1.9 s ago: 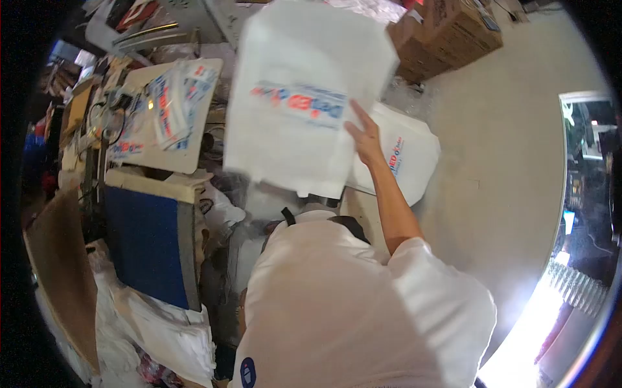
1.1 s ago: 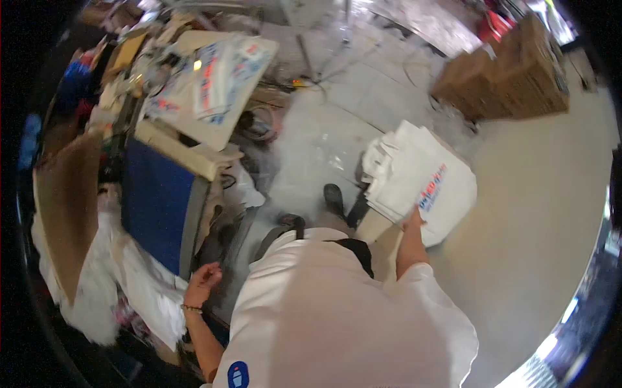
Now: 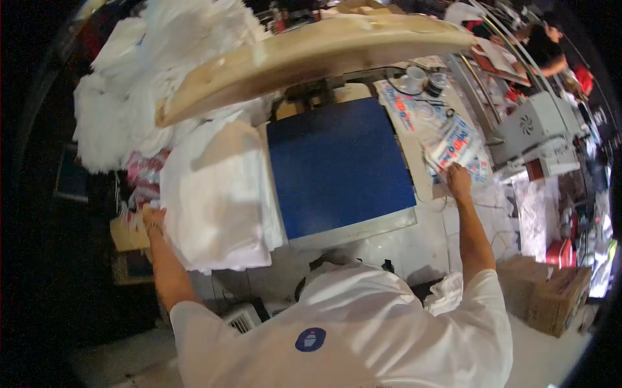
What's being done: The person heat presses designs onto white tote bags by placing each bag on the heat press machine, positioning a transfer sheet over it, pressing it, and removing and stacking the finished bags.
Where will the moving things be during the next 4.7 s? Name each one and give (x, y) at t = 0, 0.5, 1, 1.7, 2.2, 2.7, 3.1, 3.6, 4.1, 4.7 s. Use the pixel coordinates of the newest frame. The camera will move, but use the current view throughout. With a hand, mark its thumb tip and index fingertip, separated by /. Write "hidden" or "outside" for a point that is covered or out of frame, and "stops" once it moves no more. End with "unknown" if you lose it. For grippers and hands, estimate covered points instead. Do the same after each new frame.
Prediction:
white tote bag: (214, 199) (213, 204) (309, 185) (343, 183) (347, 181) (347, 181) (347, 181) hidden hidden hidden
clear logo transfer sheet: (451, 145) (454, 147) (459, 162) (396, 183) (349, 176) (350, 175) hidden hidden hidden hidden
heat press upper platen with handle: (311, 60) (311, 60) (311, 60) (311, 60) (305, 63) (300, 66) (390, 185) (394, 188) (339, 168) (358, 178)
left hand: (162, 207)/(156, 210) (157, 204)/(148, 199) (259, 209)/(248, 202) (289, 173)/(279, 170) (294, 68)/(294, 52) outside (518, 243)/(449, 247) (394, 246)/(382, 245) (352, 122)/(325, 103) (344, 121)/(316, 105)
right hand: (448, 168)/(450, 168) (449, 168)/(454, 167) (471, 159)/(474, 156) (351, 184)/(345, 172) (344, 191)/(343, 172) (344, 190)/(342, 171) (377, 257)/(383, 256) (407, 270)/(413, 271) (421, 285)/(423, 282) (353, 282)/(353, 269)

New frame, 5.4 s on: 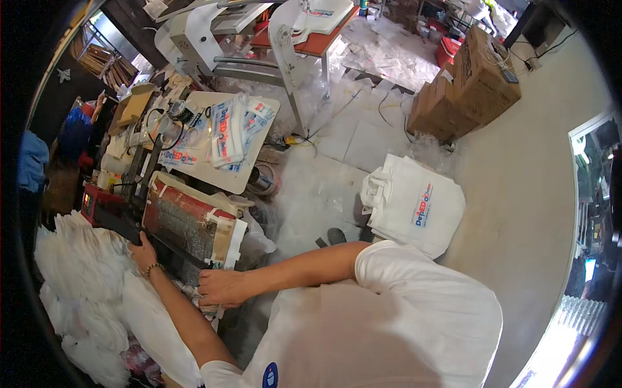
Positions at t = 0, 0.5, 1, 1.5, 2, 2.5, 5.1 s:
heat press upper platen with handle: (190, 238) (193, 232) (189, 235) (187, 239) (181, 240) (183, 241) (96, 234)
left hand: (140, 229)/(129, 239) (140, 229)/(128, 239) (140, 232)/(128, 241) (140, 234)/(129, 242) (141, 235)/(131, 242) (140, 235)/(130, 242) (171, 275)/(163, 274)
right hand: (225, 306)/(208, 300) (220, 303)/(202, 302) (216, 303)/(200, 304) (217, 298)/(200, 297) (229, 301)/(206, 295) (215, 293)/(212, 291) (51, 214)/(63, 204)

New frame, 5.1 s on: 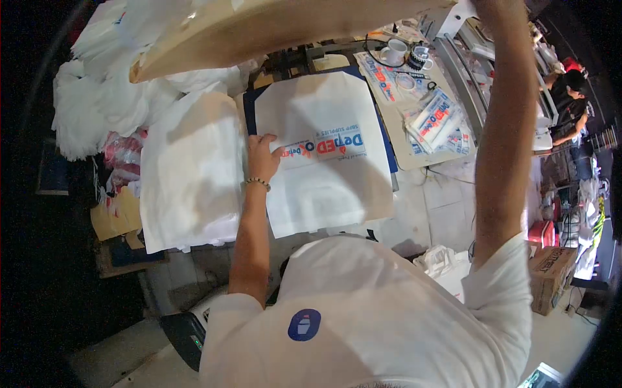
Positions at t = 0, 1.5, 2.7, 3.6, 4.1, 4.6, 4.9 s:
white tote bag: (326, 153) (342, 159) (433, 289) (436, 280) stops
heat press upper platen with handle: (282, 29) (299, 42) stops
left hand: (281, 146)/(274, 137) (362, 255)/(362, 243) (382, 261)/(381, 252) (430, 54)/(427, 55) (392, 22)/(388, 21) (390, 22)/(387, 21) (387, 15)/(384, 15)
right hand: outside (395, 152)/(396, 133) (424, 296)/(422, 308) (446, 246)/(443, 246) (465, 238)/(461, 243) (466, 222)/(463, 227) (467, 213)/(464, 217)

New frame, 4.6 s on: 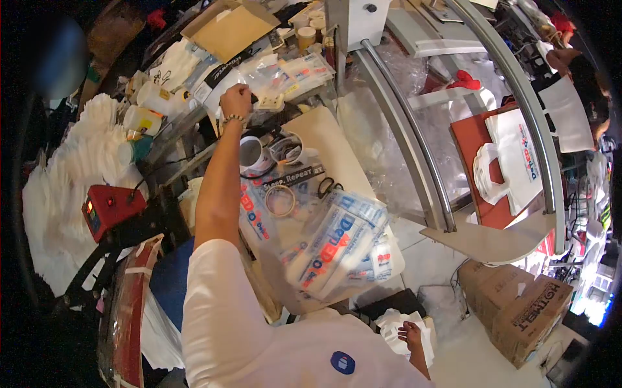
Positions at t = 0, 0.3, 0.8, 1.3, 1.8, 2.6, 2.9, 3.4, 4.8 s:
white tote bag: (161, 335) (161, 335) (161, 335) (161, 335) (161, 335) (161, 335) (146, 332) outside (217, 315)
clear logo transfer sheet: hidden hidden hidden (325, 256) (325, 256) (325, 256) (325, 256) (320, 263) (200, 346)
left hand: (245, 87)/(243, 84) (236, 78)/(235, 77) (210, 100)/(206, 91) (286, 303)/(286, 294) (240, 367)/(238, 361) (128, 312)/(128, 315) (119, 328)/(118, 329) outside outside
right hand: (405, 320)/(404, 320) (407, 311)/(406, 311) (359, 234)/(361, 225) (330, 248)/(329, 232) (254, 348)/(249, 343) (237, 355)/(228, 343) (259, 322)/(256, 315) (317, 296)/(319, 287) (196, 354)/(189, 345)

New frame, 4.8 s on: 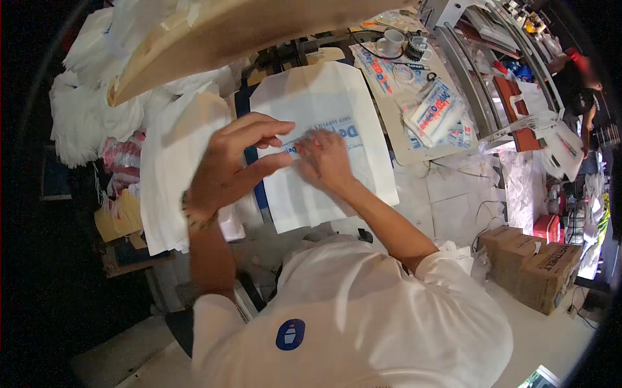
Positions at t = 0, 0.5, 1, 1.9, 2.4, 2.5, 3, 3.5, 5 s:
clear logo transfer sheet: (321, 142) (317, 152) (313, 167) stops
heat press upper platen with handle: (243, 37) (268, 62) (294, 90) (347, 175) (320, 147) (317, 146) (318, 146) (321, 151) hidden

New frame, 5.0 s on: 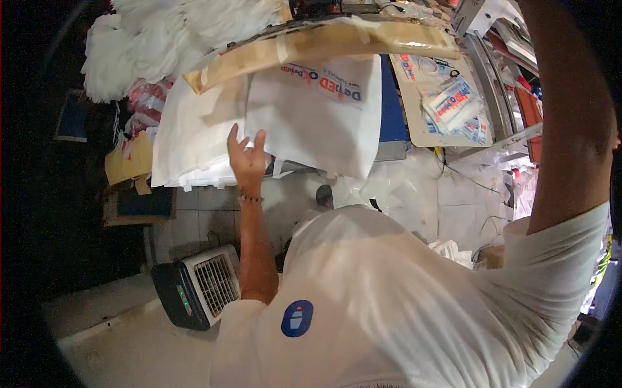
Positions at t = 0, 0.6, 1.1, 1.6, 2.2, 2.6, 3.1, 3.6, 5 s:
white tote bag: (313, 112) (313, 112) (313, 112) (313, 112) (313, 112) (313, 112) (338, 93) (345, 94) (444, 294)
clear logo transfer sheet: (321, 80) (321, 80) (321, 80) (321, 80) (321, 80) (333, 70) (342, 62) (374, 89) hidden

